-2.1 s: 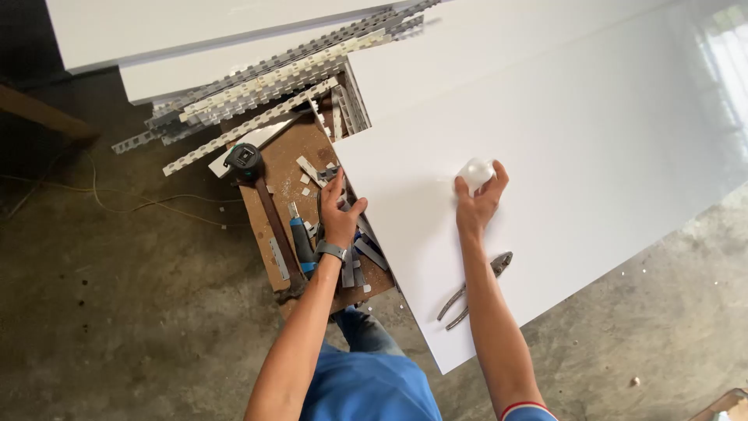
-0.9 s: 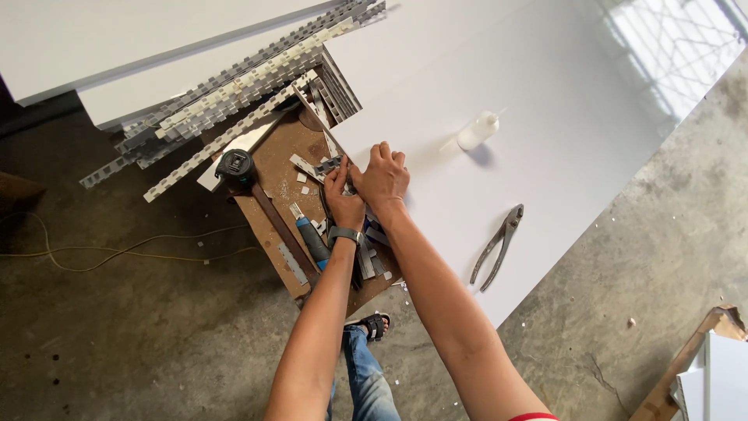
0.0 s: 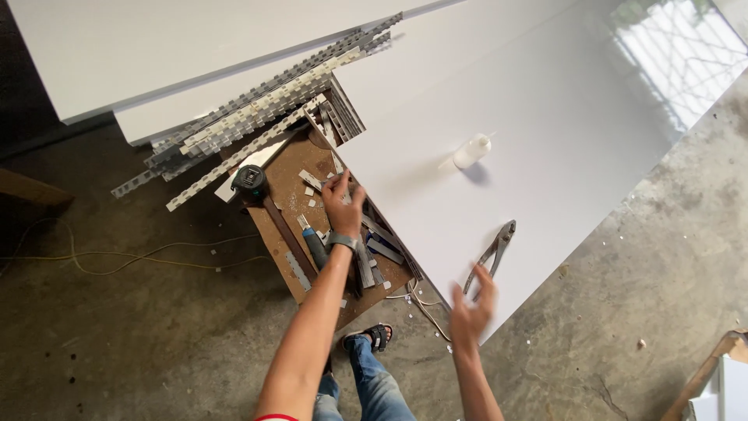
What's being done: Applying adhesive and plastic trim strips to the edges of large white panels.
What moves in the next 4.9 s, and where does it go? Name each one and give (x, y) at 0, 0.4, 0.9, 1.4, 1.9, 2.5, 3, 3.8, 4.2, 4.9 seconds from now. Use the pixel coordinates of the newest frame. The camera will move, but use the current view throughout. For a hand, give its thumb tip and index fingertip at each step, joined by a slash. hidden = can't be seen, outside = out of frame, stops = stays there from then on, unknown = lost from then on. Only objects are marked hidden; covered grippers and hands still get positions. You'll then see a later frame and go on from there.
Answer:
large glossy white panel: (526, 140) (531, 144) (527, 153) (524, 159) (532, 163) (523, 168) (499, 160) (497, 154) stops
thin plastic edge trim strip: (374, 210) (373, 211) (364, 215) (374, 227) (385, 237) (389, 228) (368, 190) (365, 176) (366, 176) (366, 168)
left hand: (361, 188)/(348, 171) (333, 140)/(333, 152) (307, 137)/(302, 145) (330, 160)/(349, 146) (336, 158)/(349, 152) (342, 161)/(349, 153) (348, 165)/(369, 137) (360, 165)/(369, 129) stops
right hand: (455, 285)/(475, 266) (492, 311)/(502, 302) (491, 315)/(491, 306) (501, 325)/(499, 315) (505, 333)/(504, 323) (509, 322)/(508, 313) (364, 187)/(400, 173) (362, 170)/(402, 164) (366, 173)/(406, 163) (362, 168)/(403, 164)

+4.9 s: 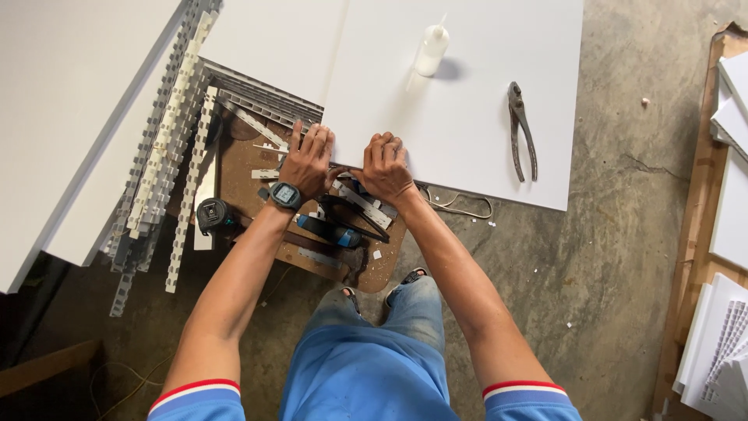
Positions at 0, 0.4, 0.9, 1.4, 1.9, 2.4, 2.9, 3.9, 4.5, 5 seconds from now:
thin plastic edge trim strip: (353, 167) (351, 164) (349, 159) (349, 158) (350, 157) (354, 155) (382, 168) (376, 172) (387, 170) (365, 175)
left hand: (344, 165)/(326, 132) (328, 151)/(335, 137) (337, 152)/(342, 148) (341, 156)/(343, 151) (348, 155)/(341, 151) (348, 154)/(343, 149) (337, 151)/(338, 152) (285, 161)/(280, 156) (337, 147)/(339, 157) (277, 159)/(265, 136)
right hand: (350, 169)/(380, 137) (347, 164)/(378, 130) (358, 159)/(358, 152) (360, 154)/(357, 149) (369, 166)/(357, 149) (373, 179)/(357, 149) (485, 167)/(491, 152) (480, 164)/(513, 140) (471, 164)/(501, 137) (432, 120)/(460, 88)

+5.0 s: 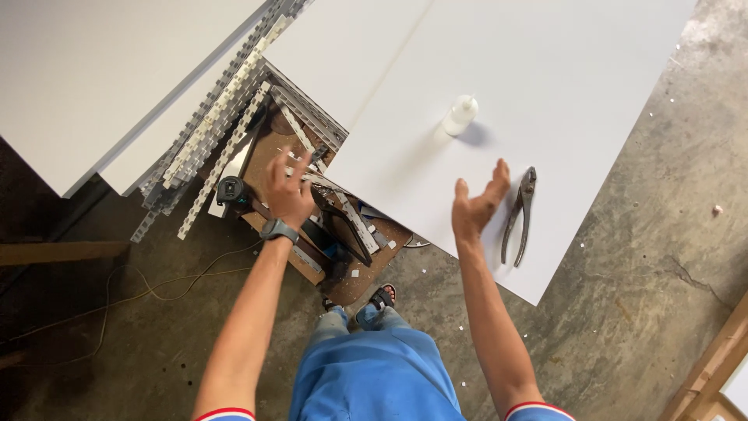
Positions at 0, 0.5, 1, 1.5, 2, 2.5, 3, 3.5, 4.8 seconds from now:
black long-handled tin snips: (337, 227) (337, 227) (337, 227) (337, 227) (337, 227) (361, 257) (326, 255) (314, 211) (312, 185)
thin plastic edge trim strip: (376, 212) (370, 216) (373, 220) (364, 206) (365, 201) (355, 214) (331, 204) stops
left hand: (299, 173)/(292, 150) (303, 173)/(320, 161) (319, 168)/(328, 146) (329, 166)/(330, 145) (311, 174)/(328, 157) (279, 171)/(289, 173) (308, 186)/(315, 192) (315, 182)/(323, 187) (321, 186)/(329, 189)
right hand: (459, 181)/(498, 159) (441, 233)/(454, 212) (357, 287)/(357, 257) (346, 258)/(356, 245) (350, 257)/(353, 258) (358, 307)/(366, 299) (330, 307)/(316, 294) (318, 223)/(312, 244) (317, 184)/(319, 219)

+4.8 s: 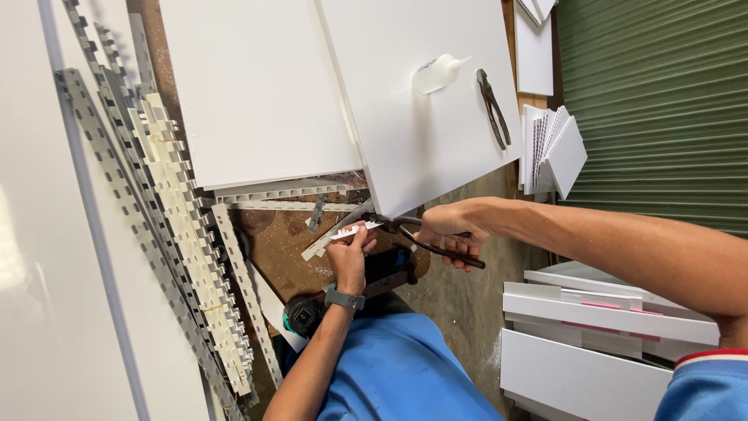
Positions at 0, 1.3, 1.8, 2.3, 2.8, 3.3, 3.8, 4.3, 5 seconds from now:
black long-handled tin snips: (421, 236) (363, 256) (352, 257) (391, 252) (391, 252) (391, 252) (391, 252) (378, 257) (327, 277)
thin plastic edge trim strip: (365, 227) (400, 213) (412, 214) (384, 216) (375, 216) (377, 196) (385, 198) stops
left hand: (362, 227)/(364, 223) (295, 215)/(312, 219) (387, 228)/(384, 197) (382, 223)/(385, 198) (379, 221)/(387, 200) (377, 215)/(380, 209) (375, 214)/(371, 197) (370, 220)/(371, 214) (287, 268)/(282, 260)
right hand: (416, 231)/(432, 254) (397, 280)/(399, 260) (360, 273)/(367, 240) (401, 222)/(415, 199) (399, 219)/(407, 197) (430, 198)/(435, 187) (507, 157)/(529, 137) (389, 269)/(385, 247) (357, 293)/(336, 258)

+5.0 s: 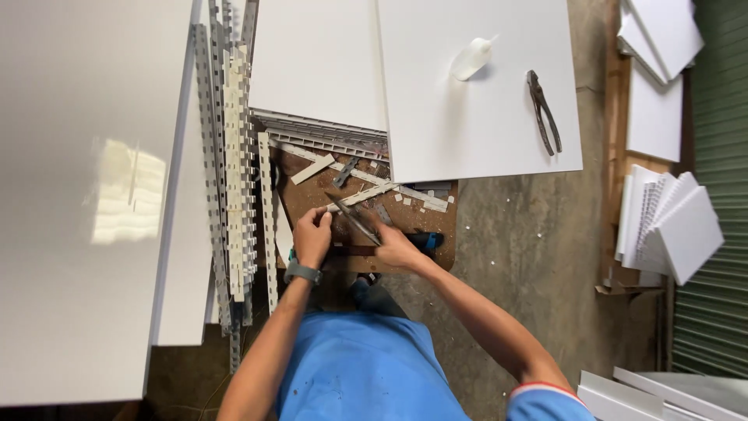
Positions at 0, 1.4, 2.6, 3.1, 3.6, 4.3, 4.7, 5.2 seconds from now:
black long-handled tin snips: (359, 222) (386, 194) (381, 188) (377, 184) (374, 184) (385, 188) (361, 237) (315, 213)
left hand: (327, 213)/(325, 209) (386, 162)/(373, 174) (389, 168)/(376, 182) (390, 169)/(377, 182) (389, 169)/(374, 183) (389, 170)/(380, 178) (393, 176)/(371, 160) (389, 199)/(394, 167)
right hand: (386, 252)/(373, 220) (405, 204)/(404, 213) (395, 190)/(410, 205) (401, 192)/(408, 208) (400, 192)/(406, 207) (405, 203)/(413, 213) (380, 255)/(386, 239) (341, 237)/(348, 212)

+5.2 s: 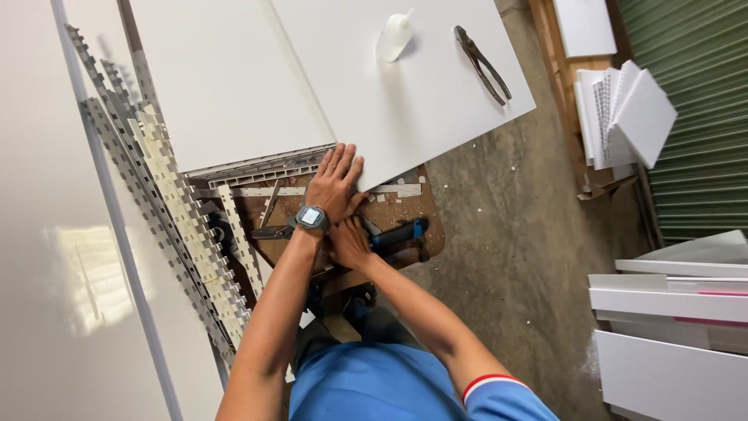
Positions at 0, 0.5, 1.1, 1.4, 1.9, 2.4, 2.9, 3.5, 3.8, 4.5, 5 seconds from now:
black long-handled tin snips: (292, 234) (316, 231) stops
blue and black utility knife: (397, 235) (389, 230) (394, 230) (395, 244) (381, 216) (381, 209) (378, 203) (377, 199) (372, 225) (385, 228) (385, 227)
left hand: (366, 192)/(361, 156) (359, 183)/(360, 152) (343, 183)/(352, 154) (326, 171)/(359, 162) (336, 170)/(366, 161) (338, 159)/(366, 156) (341, 160)/(366, 155) (359, 154)/(359, 149) (344, 167)/(364, 153) (360, 193)/(352, 167) (333, 189)/(359, 169)
right hand: (329, 248)/(326, 219) (384, 247)/(386, 221) (403, 233)/(407, 228) (393, 241)/(388, 239) (377, 221)/(382, 220) (374, 216)/(381, 214) (369, 213)/(381, 210) (369, 210)/(378, 206) (363, 232)/(375, 234) (375, 240)/(376, 221) (381, 230)/(387, 233)

